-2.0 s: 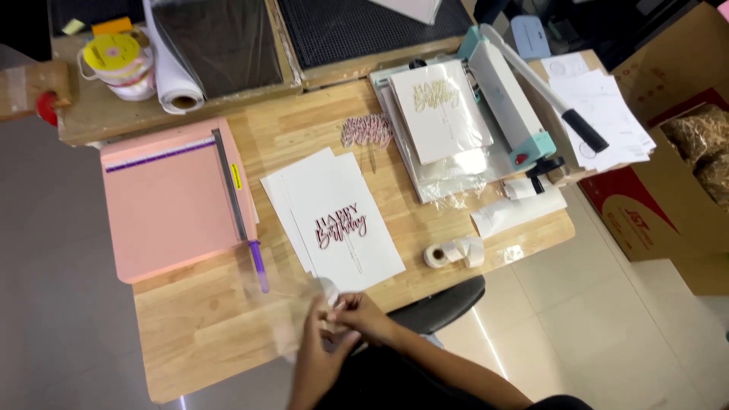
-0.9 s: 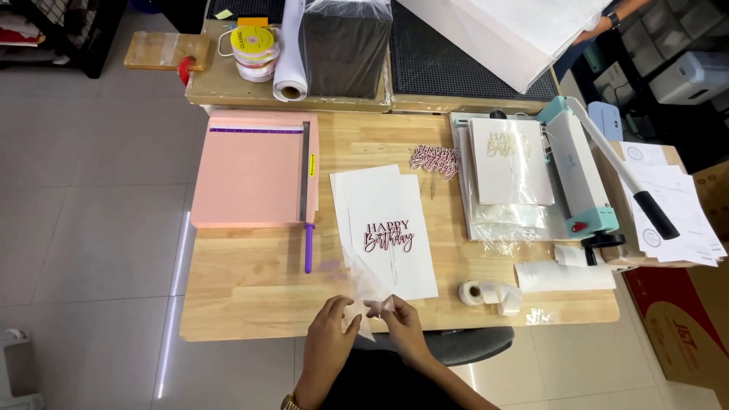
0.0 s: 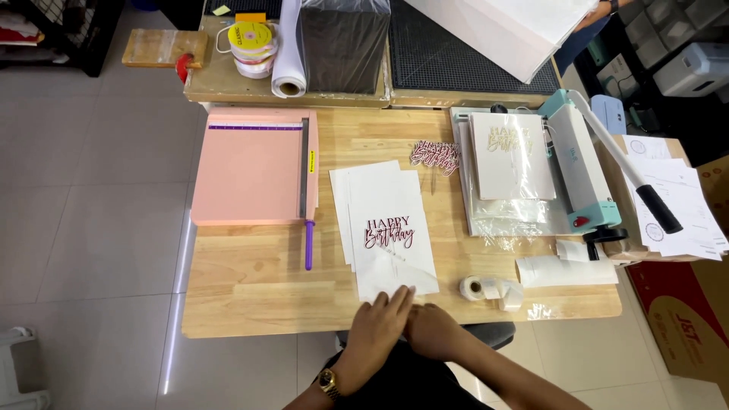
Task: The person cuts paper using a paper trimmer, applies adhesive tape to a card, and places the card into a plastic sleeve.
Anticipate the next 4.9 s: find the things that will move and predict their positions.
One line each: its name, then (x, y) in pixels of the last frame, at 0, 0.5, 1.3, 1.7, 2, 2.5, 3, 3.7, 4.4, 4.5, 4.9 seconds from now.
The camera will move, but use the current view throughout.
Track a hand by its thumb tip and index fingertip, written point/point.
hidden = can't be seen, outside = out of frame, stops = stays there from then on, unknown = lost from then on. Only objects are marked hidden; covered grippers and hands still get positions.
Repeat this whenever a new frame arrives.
clear plastic sleeve: (401, 277) (430, 274) (383, 226) (330, 246) (262, 274) (242, 364) outside outside (257, 260) (254, 233) (322, 256)
white card with red Happy Birthday topper and brown back: (392, 235) (392, 235) (392, 235) (392, 235) (392, 235) (392, 235) (395, 237) (405, 253) (474, 236) (461, 236) (445, 286)
left hand: (388, 313)/(409, 285) (431, 328)/(461, 306) (371, 274)/(387, 261) (288, 251)/(288, 227) (229, 299)/(219, 272) (206, 401)/(181, 379) outside outside (223, 252)/(181, 202) (245, 251)/(203, 204) (341, 282)/(340, 237)
right hand: (406, 328)/(395, 313) (409, 293)/(409, 264) (400, 297)/(393, 267) unknown

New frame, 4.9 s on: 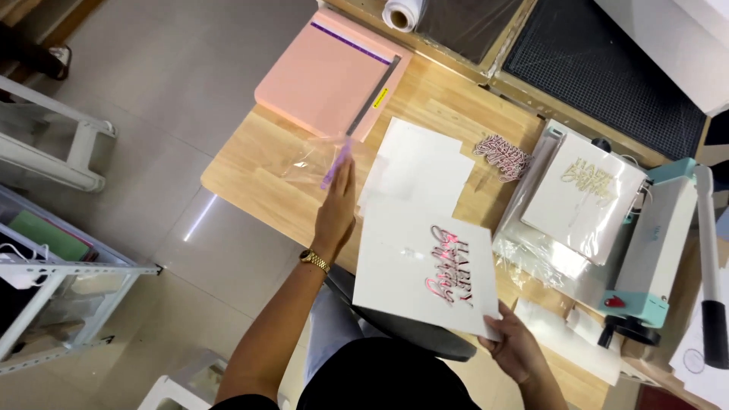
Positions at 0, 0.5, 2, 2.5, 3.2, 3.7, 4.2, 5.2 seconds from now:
clear plastic sleeve: (330, 169) (341, 188) (339, 187) (338, 181) (337, 180) (334, 180) stops
white card with red Happy Birthday topper and brown back: (426, 268) (440, 261) (438, 254) (432, 254) (427, 254) (417, 257) (413, 261) (415, 254)
left hand: (334, 203)/(354, 161) (360, 246)/(390, 219) (363, 246)/(368, 233) (362, 244)/(367, 231) (358, 244)/(364, 233) (355, 241)/(357, 231) (354, 233)/(353, 229) (356, 234)/(345, 238)
right hand: (484, 321)/(482, 298) (490, 320)/(493, 300) (473, 315)/(484, 303) (466, 317)/(476, 307) (463, 317)/(470, 306) (450, 319)/(454, 310) (441, 320)/(444, 313) (433, 314)/(443, 306)

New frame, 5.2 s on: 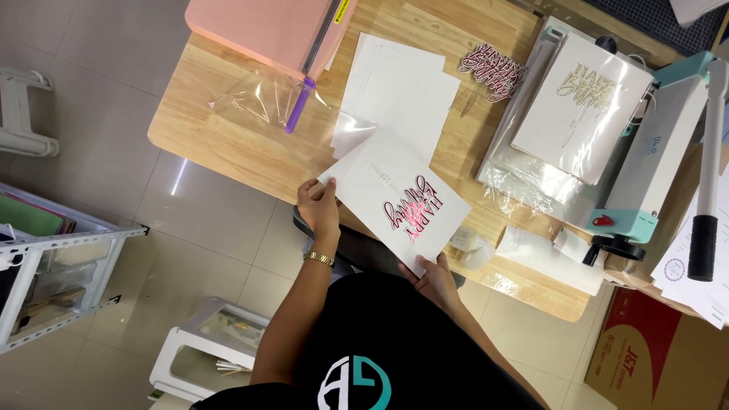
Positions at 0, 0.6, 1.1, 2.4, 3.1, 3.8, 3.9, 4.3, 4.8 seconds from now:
clear plastic sleeve: (294, 123) (290, 140) (313, 116) (401, 140) (427, 80) (417, 127) (417, 137) (401, 173) (361, 197)
white card with red Happy Birthday topper and brown back: (395, 198) (390, 196) (377, 202) (445, 223) (412, 202) (408, 185) (423, 184) (428, 199) (403, 220)
left hand: (332, 181)/(321, 185) (328, 177)/(329, 180) (320, 144)/(320, 150) (404, 174)/(392, 192) (379, 135)/(367, 147) (373, 134)/(367, 138) (383, 144)/(376, 146) (385, 191)/(371, 204) (409, 182)/(463, 122)
right hand: (420, 255)/(430, 244) (416, 255)/(426, 242) (502, 152)/(496, 139) (493, 206)/(484, 192) (527, 146)/(507, 135) (465, 150)/(472, 129) (476, 153)/(475, 131) (448, 173)/(449, 166) (401, 190)/(398, 184)

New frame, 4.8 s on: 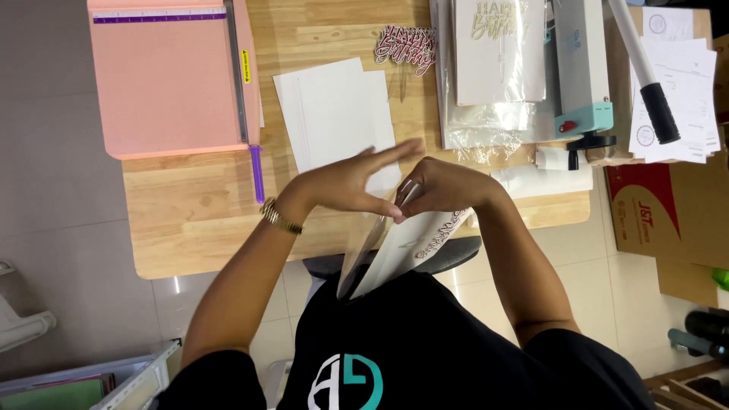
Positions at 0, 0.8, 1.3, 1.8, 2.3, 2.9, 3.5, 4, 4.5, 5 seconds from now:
clear plastic sleeve: (367, 245) (328, 212) (333, 215) (330, 208) (340, 209) (380, 133) (370, 158) (378, 130) (385, 133) (385, 151)
white card with red Happy Birthday topper and brown back: (412, 245) (418, 235) (414, 237) (414, 236) (417, 228) (380, 213) (374, 222) (385, 218) stops
left hand: (403, 218)/(418, 140) (385, 191)/(392, 185) (385, 186)/(388, 182) (388, 186)/(392, 180) (407, 178)/(400, 116) (322, 146)/(319, 152) (310, 189)/(308, 188) (315, 177)/(318, 176) (327, 205)/(331, 208) (327, 229)/(333, 235)
right hand: (397, 221)/(391, 216) (404, 195)/(397, 183) (402, 199)/(397, 191) (400, 198)/(393, 188) (417, 160)/(414, 166) (452, 142)/(442, 144) (437, 185)/(429, 186) (447, 180)/(440, 179) (455, 199)/(448, 198) (451, 219)/(443, 220)

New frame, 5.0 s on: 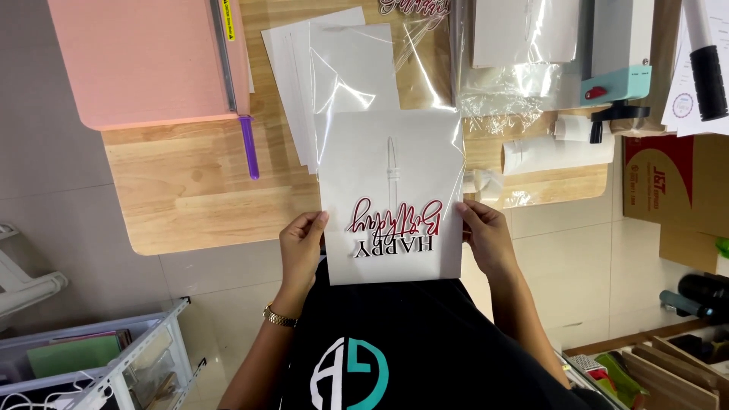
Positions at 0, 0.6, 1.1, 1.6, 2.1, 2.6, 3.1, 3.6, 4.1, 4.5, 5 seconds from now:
clear plastic sleeve: (387, 125) (393, 157) (396, 187) (390, 225) (385, 233) (379, 231) (357, 195) (344, 154) (354, 34) outside (348, 65)
white card with red Happy Birthday topper and brown back: (391, 197) (393, 199) (397, 204) (390, 225) (385, 229) (379, 231) (357, 197) (343, 163) (354, 37) outside (344, 67)
left hand: (324, 212)/(331, 217) (328, 233)/(334, 237) (328, 260)/(334, 264) (335, 297)/(339, 293) (315, 257)/(318, 249) (316, 239)/(315, 235) (302, 192)/(307, 185) (288, 126)/(294, 124) outside outside outside
right hand: (458, 202)/(448, 202) (458, 230)/(451, 226) (460, 261)/(453, 259) (456, 295)/(460, 276) (466, 245)/(461, 241) (446, 241)/(446, 228) (422, 191)/(415, 181) (406, 123)/(402, 123) outside/(470, 22) outside (458, 25)/(449, 24)

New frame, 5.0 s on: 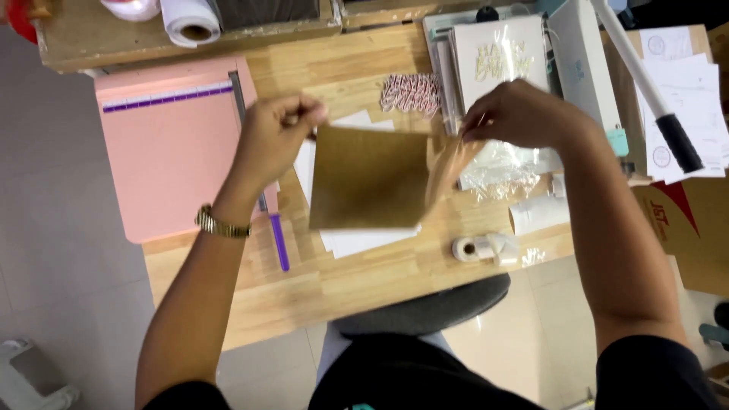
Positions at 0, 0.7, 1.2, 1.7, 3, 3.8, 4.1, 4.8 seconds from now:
clear plastic sleeve: (382, 177) (369, 220) stops
white card with red Happy Birthday topper and brown back: (378, 179) (370, 224) stops
left hand: (325, 111)/(329, 117) (321, 181)/(325, 177) (322, 182)/(322, 183) (333, 194)/(340, 165) (343, 202)/(340, 182) (364, 202)/(358, 173) (362, 201)/(345, 174) (365, 197)/(336, 175)
right hand: (468, 136)/(459, 134) (397, 173)/(396, 170) (404, 174)/(399, 169) (394, 183)/(386, 157) (379, 201)/(381, 176) (377, 200)/(381, 177) (378, 201)/(382, 177) (374, 194)/(378, 172)

